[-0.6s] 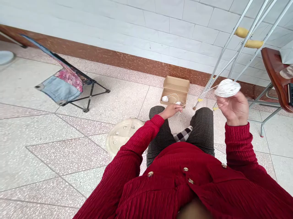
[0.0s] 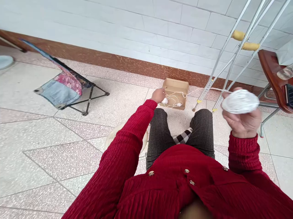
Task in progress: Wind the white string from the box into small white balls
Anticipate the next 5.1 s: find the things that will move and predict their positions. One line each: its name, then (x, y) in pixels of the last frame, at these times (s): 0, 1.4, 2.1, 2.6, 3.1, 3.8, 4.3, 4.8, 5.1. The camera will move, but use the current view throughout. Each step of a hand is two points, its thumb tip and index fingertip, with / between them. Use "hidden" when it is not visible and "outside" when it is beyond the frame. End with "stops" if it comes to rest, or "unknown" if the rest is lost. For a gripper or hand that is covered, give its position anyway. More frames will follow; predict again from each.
large white string ball: hidden (192, 117) (205, 104) (199, 106) (197, 107) (186, 126) (195, 108) (193, 122) (196, 115)
loose white string: (170, 92) (184, 111) (181, 112) (189, 109) (187, 120) (184, 116) (187, 120) (183, 113) (182, 114)
left hand: (167, 94)/(168, 90) (187, 113)/(187, 117) (180, 115)/(180, 118) (197, 109)/(199, 104) (186, 123)/(186, 128) (184, 115)/(181, 121) (189, 123)/(186, 129) (182, 114)/(183, 118) (177, 115)/(182, 115)

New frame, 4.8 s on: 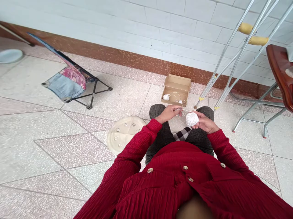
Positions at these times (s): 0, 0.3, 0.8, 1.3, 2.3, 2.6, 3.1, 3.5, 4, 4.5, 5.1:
large white string ball: (192, 119) (195, 112) (192, 112) (207, 105) (224, 93) (226, 92) (204, 95) (200, 94) (202, 90) (211, 89) (221, 86)
loose white string: (183, 110) (182, 111) (184, 112) (183, 110) (184, 111) (177, 107) (188, 105) (188, 115) (182, 114) (180, 108) (178, 105)
left hand: (182, 111)/(183, 114) (177, 112)/(182, 112) (188, 115)/(192, 109) (182, 114)/(183, 116) (181, 115)/(182, 119) (174, 109)/(176, 110) (193, 104)/(192, 109) (189, 118)/(184, 125) (184, 117)/(182, 123) (180, 110)/(180, 116) (178, 106)/(177, 112)
right hand: (194, 120)/(188, 114) (197, 113)/(192, 106) (194, 112)/(191, 107) (208, 105)/(207, 98) (225, 92)/(226, 88) (226, 91)/(225, 85) (206, 96)/(205, 91) (199, 96)/(201, 89) (201, 92)/(203, 88) (212, 88)/(213, 85) (221, 85)/(224, 81)

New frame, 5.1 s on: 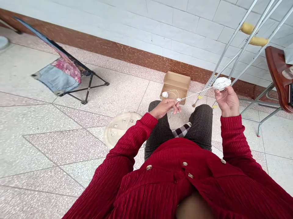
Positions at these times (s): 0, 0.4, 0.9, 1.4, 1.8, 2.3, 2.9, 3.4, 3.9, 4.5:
large white string ball: (222, 83) (229, 76) (201, 87) (216, 81) (211, 83) (216, 80) (221, 86) (198, 95) (214, 83) (205, 96)
loose white string: (179, 102) (184, 104) (184, 106) (186, 107) (181, 105) (185, 110) (177, 101) (194, 114) (181, 109) (179, 106)
left hand: (179, 102)/(178, 108) (185, 106)/(183, 112) (196, 95)/(198, 91) (187, 109)/(185, 114) (180, 109)/(181, 111) (184, 113)/(183, 118) (176, 101)/(177, 105) (193, 113)/(191, 118) (181, 110)/(181, 113) (177, 108)/(174, 115)
right hand: (222, 83)/(225, 79) (229, 75)/(228, 70) (203, 87)/(202, 83) (216, 80)/(219, 76) (211, 83)/(213, 79) (218, 79)/(220, 79) (221, 86)/(221, 84) (201, 90)/(201, 91) (215, 84)/(217, 80) unknown

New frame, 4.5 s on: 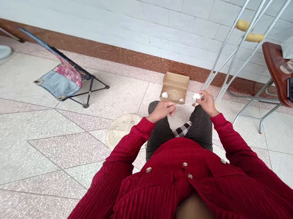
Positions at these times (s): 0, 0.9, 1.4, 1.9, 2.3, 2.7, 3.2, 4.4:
large white string ball: (203, 93) (194, 108) (194, 107) (198, 113) (197, 118) (195, 111) (192, 111) (192, 113)
loose white string: (178, 105) (181, 107) (186, 108) (188, 110) (189, 112) (185, 110) (184, 107) (182, 105)
left hand: (176, 107)/(173, 114) (183, 102)/(184, 100) (190, 110)/(193, 106) (192, 115)/(194, 111) (191, 115)/(193, 115) (186, 110)/(185, 114) (183, 107)/(182, 112) (183, 103)/(182, 109)

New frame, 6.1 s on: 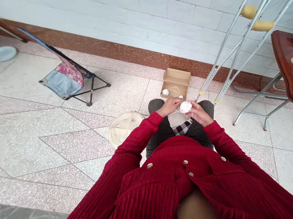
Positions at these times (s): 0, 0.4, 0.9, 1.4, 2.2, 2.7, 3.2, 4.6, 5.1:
large white string ball: (185, 107) (190, 96) (187, 99) (189, 113) (214, 92) (190, 97) (192, 96) (188, 108) (193, 99)
loose white string: (179, 106) (183, 106) (182, 108) (177, 105) (172, 98) (182, 103) (187, 109) (181, 105) (186, 112)
left hand: (184, 103)/(182, 108) (184, 110)/(185, 110) (185, 110)/(181, 115) (179, 102)/(178, 104) (171, 93)/(172, 95) (189, 100)/(190, 95) (187, 113)/(184, 119) (182, 107)/(184, 108) (185, 113)/(185, 115)
right hand: (187, 109)/(186, 103) (192, 96)/(193, 93) (188, 101)/(188, 96) (192, 113)/(185, 103) (212, 92)/(208, 85) (191, 97)/(189, 91) (190, 98)/(192, 93) (192, 109)/(189, 102) (190, 101)/(193, 96)

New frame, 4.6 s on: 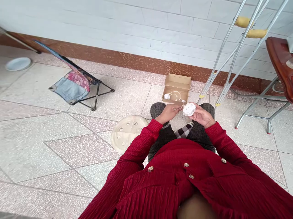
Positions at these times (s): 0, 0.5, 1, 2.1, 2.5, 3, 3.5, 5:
large white string ball: (189, 109) (193, 101) (188, 113) (208, 97) (210, 95) (194, 92) (201, 88) (201, 85)
loose white string: (182, 108) (187, 114) (181, 105) (175, 97) (171, 94) (185, 99) (179, 104) (180, 116)
left hand: (183, 109)/(185, 110) (186, 115)/(186, 117) (181, 105)/(184, 104) (173, 99)/(175, 104) (161, 96)/(163, 99) (189, 98)/(189, 103) (180, 107)/(181, 110) (181, 118)/(179, 124)
right hand: (192, 111)/(189, 104) (191, 103)/(193, 98) (192, 115)/(186, 105) (209, 100)/(209, 93) (211, 96)/(211, 91) (197, 92)/(196, 88) (202, 89)/(202, 84) (202, 84)/(203, 83)

